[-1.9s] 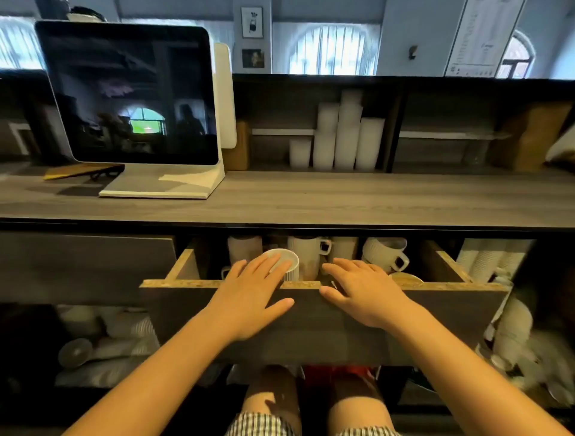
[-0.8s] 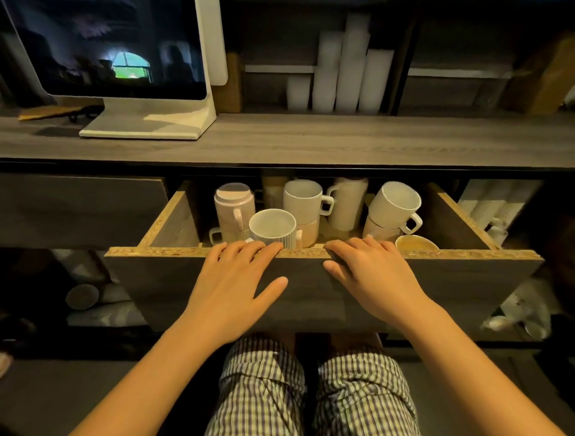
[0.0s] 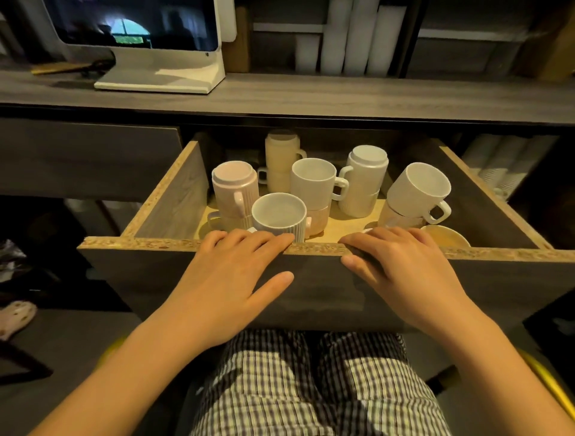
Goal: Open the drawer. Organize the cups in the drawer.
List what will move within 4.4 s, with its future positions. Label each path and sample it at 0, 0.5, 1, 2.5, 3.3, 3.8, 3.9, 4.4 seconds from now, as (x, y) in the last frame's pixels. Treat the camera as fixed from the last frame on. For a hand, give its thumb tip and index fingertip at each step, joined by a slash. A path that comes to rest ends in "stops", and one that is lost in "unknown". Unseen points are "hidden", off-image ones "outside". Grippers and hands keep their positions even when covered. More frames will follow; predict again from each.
pink ribbed mug: (235, 186) (235, 186) (235, 183) (242, 127) (198, 232) (196, 247) (197, 243) (208, 235)
left hand: (291, 269)/(298, 224) (286, 237)/(296, 211) (241, 186)/(246, 154) (251, 155)/(259, 109) (198, 244)/(214, 203) (192, 255)/(201, 226) (190, 253)/(201, 226) (254, 235)/(271, 201)
right hand: (343, 253)/(334, 236) (325, 227)/(316, 218) (270, 174)/(267, 161) (247, 143)/(250, 115) (175, 244)/(194, 219) (179, 252)/(193, 231) (191, 234)/(203, 217) (260, 204)/(259, 190)

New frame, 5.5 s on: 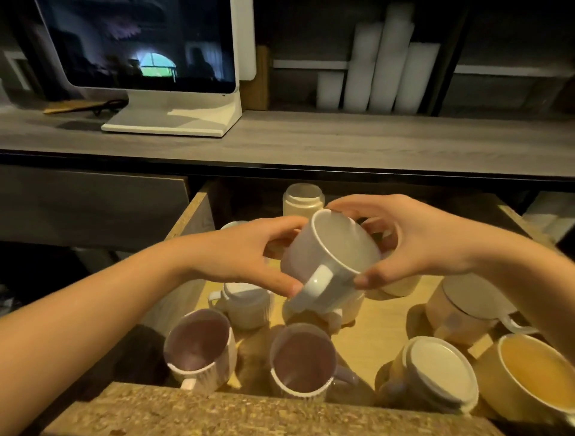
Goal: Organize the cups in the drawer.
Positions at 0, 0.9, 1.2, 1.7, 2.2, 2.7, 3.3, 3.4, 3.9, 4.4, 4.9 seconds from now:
pale blue ribbed mug: (330, 261) (398, 286) (395, 302) (380, 324) (356, 346) (357, 354) (353, 362) (353, 362) (358, 365) stops
pink ribbed mug: (304, 361) (304, 361) (306, 367) (285, 343) (279, 340) (280, 343) (279, 360) stops
pale yellow ribbed mug: (429, 378) (429, 378) (429, 378) (429, 378) (429, 378) (429, 378) (429, 378) (429, 378) (434, 379) (434, 343) (448, 268)
left hand: (307, 291)/(331, 230) (350, 338)/(323, 297) (348, 388)/(310, 329) (285, 366)/(315, 310) (293, 345)/(296, 300) (305, 365)/(304, 309) (302, 383)/(306, 320) (304, 377)/(305, 321) (363, 352)/(370, 315) (384, 356)/(394, 302) (453, 314)/(438, 238)
right hand: (342, 294)/(313, 208) (403, 300)/(373, 240) (391, 314)/(367, 251) (367, 355)/(354, 276) (345, 376)/(336, 300) (344, 379)/(332, 306) (338, 386)/(333, 312) (335, 388)/(331, 314) (406, 368)/(400, 332) (432, 364)/(413, 311) (499, 308)/(460, 233)

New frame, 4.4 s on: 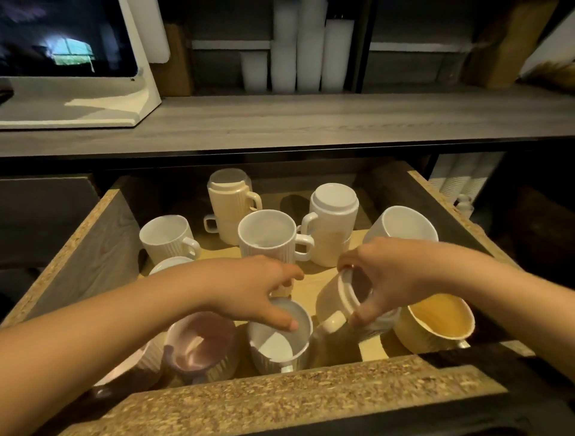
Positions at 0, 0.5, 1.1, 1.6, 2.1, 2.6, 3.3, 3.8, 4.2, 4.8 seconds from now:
pale yellow ribbed mug: (355, 303) (352, 228) (351, 230) (356, 286) (358, 327) (359, 321) stops
white ribbed mug: (172, 267) (172, 267) (172, 267) (172, 267) (172, 267) (172, 267) (173, 294) (175, 285) (163, 192) (147, 220)
left hand: (302, 323)/(315, 272) (347, 272)/(338, 204) (357, 258)/(349, 175) (330, 311)/(338, 267) (310, 354)/(318, 304) (310, 319)/(319, 285) (193, 286)/(204, 249) (191, 291)/(200, 254) (158, 196)/(177, 163) (143, 243)/(160, 187)
right hand: (343, 321)/(332, 277) (374, 259)/(347, 196) (350, 246)/(329, 186) (338, 308)/(335, 243) (346, 342)/(326, 278) (332, 313)/(324, 273) (212, 235)/(210, 210) (219, 234)/(211, 210) (193, 233)/(175, 159) (135, 234)/(152, 184)

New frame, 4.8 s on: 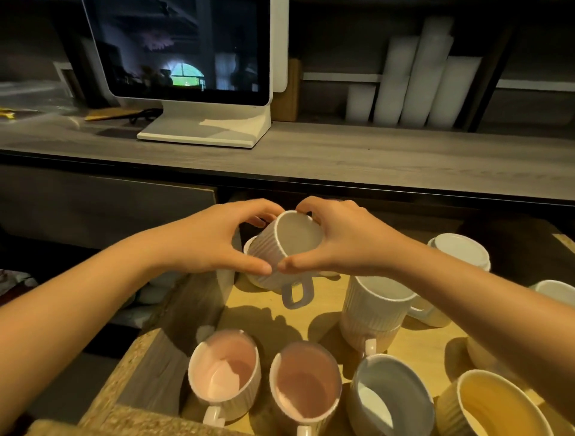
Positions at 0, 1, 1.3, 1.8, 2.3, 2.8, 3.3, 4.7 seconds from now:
white ribbed mug: (286, 250) (252, 299) (254, 299) (244, 298) (241, 300) (241, 300) (240, 299) (266, 301)
bluish-white ribbed mug: (266, 253) (266, 253) (266, 253) (266, 253) (270, 255) (282, 262) (284, 266) (309, 317)
left hand: (279, 272)/(295, 217) (237, 302)/(251, 271) (245, 307)/(258, 270) (231, 302)/(243, 274) (266, 261)/(256, 243) (270, 259)/(255, 252) (264, 299)/(262, 269) (289, 290)/(293, 254)
right hand: (274, 262)/(286, 212) (228, 306)/(251, 272) (250, 314)/(252, 266) (244, 303)/(254, 276) (274, 263)/(264, 229) (267, 275)/(270, 247) (268, 279)/(268, 244) (315, 270)/(315, 246)

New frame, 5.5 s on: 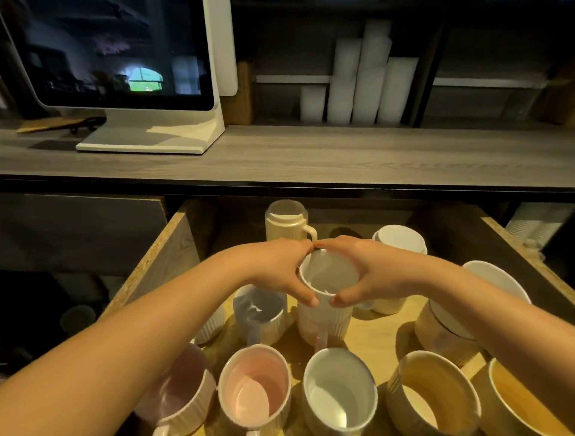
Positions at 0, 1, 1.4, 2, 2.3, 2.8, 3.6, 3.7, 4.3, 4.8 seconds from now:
white ribbed mug: (327, 283) (373, 261) (417, 289) (397, 302) (393, 305) (392, 311) (394, 314) stops
pink ribbed mug: (323, 329) (323, 329) (323, 329) (324, 314) (324, 314) (325, 315) (324, 315) (324, 315) (321, 324) (321, 324)
white ribbed mug: (485, 289) (485, 289) (485, 289) (485, 289) (485, 289) (485, 289) (485, 289) (485, 289) (504, 301) (494, 261)
left hand: (322, 300)/(329, 253) (380, 291)/(386, 235) (387, 308)/(397, 261) (336, 326)/(347, 276) (338, 325)/(347, 275) (346, 318)/(346, 271) (348, 317)/(346, 273) (355, 313)/(352, 272) (460, 314)/(457, 264) (458, 295)/(459, 232)
right hand: (320, 298)/(307, 237) (406, 276)/(375, 216) (409, 297)/(398, 250) (385, 314)/(382, 257) (376, 317)/(379, 261) (369, 316)/(371, 272) (374, 310)/(374, 275) (381, 287)/(379, 256) (470, 320)/(446, 256) (451, 253)/(457, 225)

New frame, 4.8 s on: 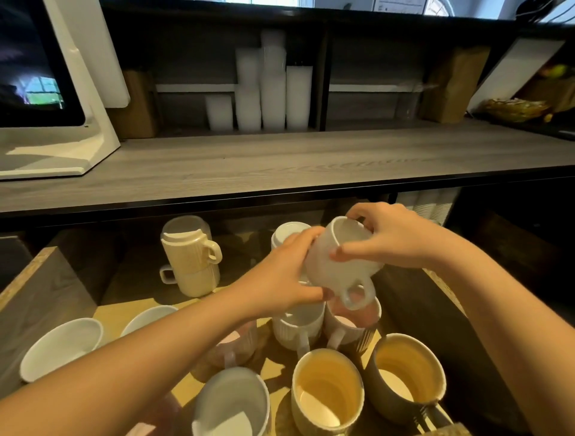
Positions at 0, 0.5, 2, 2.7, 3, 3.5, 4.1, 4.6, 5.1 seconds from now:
white ribbed mug: (298, 325) (298, 325) (298, 325) (298, 325) (298, 325) (303, 315) (305, 316) (304, 316) (288, 312)
white ribbed mug: (344, 255) (205, 256) (100, 291) stops
pink ribbed mug: (353, 319) (353, 319) (353, 319) (353, 319) (353, 319) (357, 310) (371, 308) (368, 308) (353, 301)
left hand: (337, 288)/(335, 228) (233, 292)/(244, 219) (84, 292)/(94, 265) (214, 294)/(230, 258) (287, 310)/(295, 277) (316, 326)/(307, 283) (327, 317)/(307, 272) (315, 321)/(307, 279) (199, 276)/(197, 245)
right hand: (323, 251)/(335, 221) (233, 255)/(235, 222) (74, 299)/(103, 271) (236, 281)/(227, 270) (315, 293)/(316, 275) (337, 316)/(339, 294) (371, 323)/(348, 293) (361, 323)/(343, 289) (244, 262)/(248, 254)

